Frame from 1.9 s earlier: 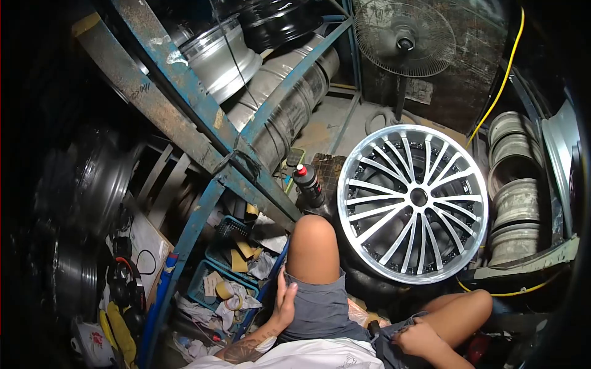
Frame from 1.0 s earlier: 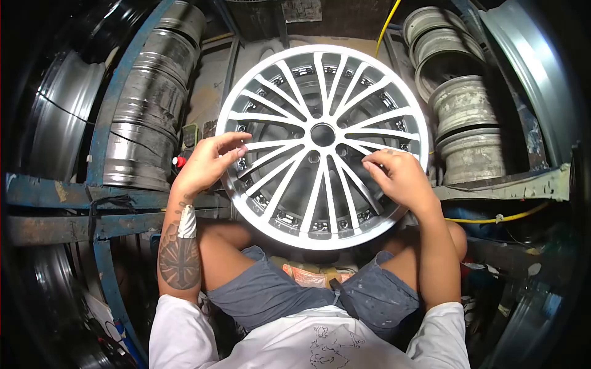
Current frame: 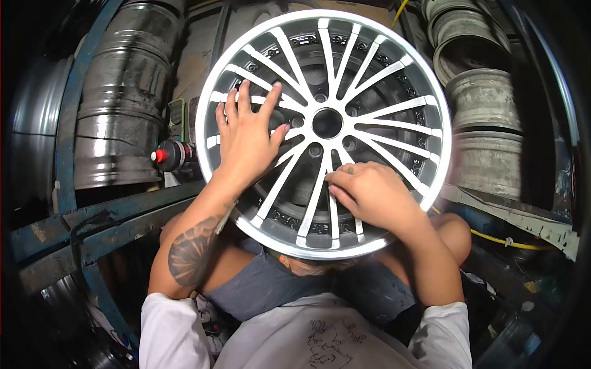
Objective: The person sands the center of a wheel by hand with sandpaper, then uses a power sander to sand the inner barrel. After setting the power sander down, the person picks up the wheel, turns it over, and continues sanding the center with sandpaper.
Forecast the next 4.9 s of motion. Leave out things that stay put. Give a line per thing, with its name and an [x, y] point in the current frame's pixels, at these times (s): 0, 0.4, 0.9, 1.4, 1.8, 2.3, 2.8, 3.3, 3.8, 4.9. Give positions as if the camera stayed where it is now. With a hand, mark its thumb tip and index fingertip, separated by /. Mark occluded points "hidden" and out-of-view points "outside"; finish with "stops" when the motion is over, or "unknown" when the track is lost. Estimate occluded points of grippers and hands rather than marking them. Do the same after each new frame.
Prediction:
yellow-backed gray sandpaper: [187, 290] [187, 290] [187, 290] [187, 290] [187, 290] [185, 265] [270, 321] [329, 114] [334, 103] [323, 138]
left hand: [282, 126]/[279, 85] [309, 162]/[300, 129] [326, 168]/[311, 145] [194, 273]/[187, 266] [184, 261]/[179, 268] [183, 272]/[181, 272] [215, 311]/[199, 296] [307, 104]/[307, 91] [318, 106]/[313, 79] [317, 113]/[309, 94]
right hand: [338, 190]/[336, 181] [347, 182]/[344, 172] [340, 171]/[336, 162] [356, 185]/[352, 176] [323, 280]/[315, 272] [350, 308]/[340, 299] [332, 228]/[292, 201] [357, 114]/[345, 110] [333, 111]/[343, 74] [326, 119]/[326, 127]

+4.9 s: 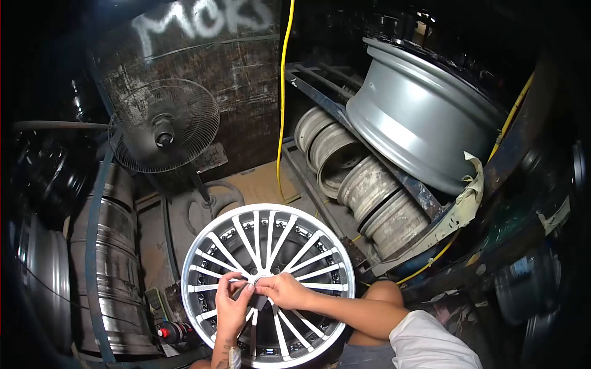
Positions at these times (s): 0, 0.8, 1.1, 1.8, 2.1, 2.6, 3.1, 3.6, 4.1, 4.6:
yellow-backed gray sandpaper: [258, 297] [236, 284] [259, 288] [260, 292] [264, 275] [272, 302] [261, 299] [267, 309] [264, 305] [267, 282]
torn piece of yellow-backed gray sandpaper: hidden hidden hidden hidden [250, 285] hidden hidden hidden hidden [256, 302]
left hand: [250, 286]/[242, 278] [249, 291]/[219, 261] [260, 295]/[226, 262] [253, 280]/[253, 280] [233, 268]/[232, 269] [262, 282]/[271, 277] [242, 284]/[264, 277] [246, 288]/[272, 285] [244, 290]/[269, 289] [263, 291]/[266, 290]
right hand: [255, 288]/[258, 291] [261, 283]/[249, 267] [261, 292]/[257, 283] [258, 277]/[257, 277] [266, 254]/[266, 253] [260, 290]/[256, 284] [261, 313]/[245, 288] [276, 323]/[250, 293] [269, 311]/[253, 296] [275, 284]/[273, 266]

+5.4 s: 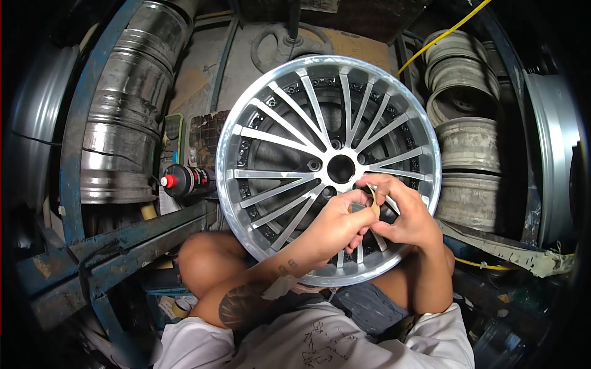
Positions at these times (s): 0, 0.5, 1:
yellow-backed gray sandpaper: [373, 203] [328, 171] [318, 179]
torn piece of yellow-backed gray sandpaper: [356, 208] [384, 247] [397, 245]
left hand: [374, 213]/[374, 214] [398, 250]/[399, 244] [412, 256]/[415, 250]
right hand: [371, 220]/[383, 205] [328, 188]/[322, 171] [335, 204]/[317, 181]

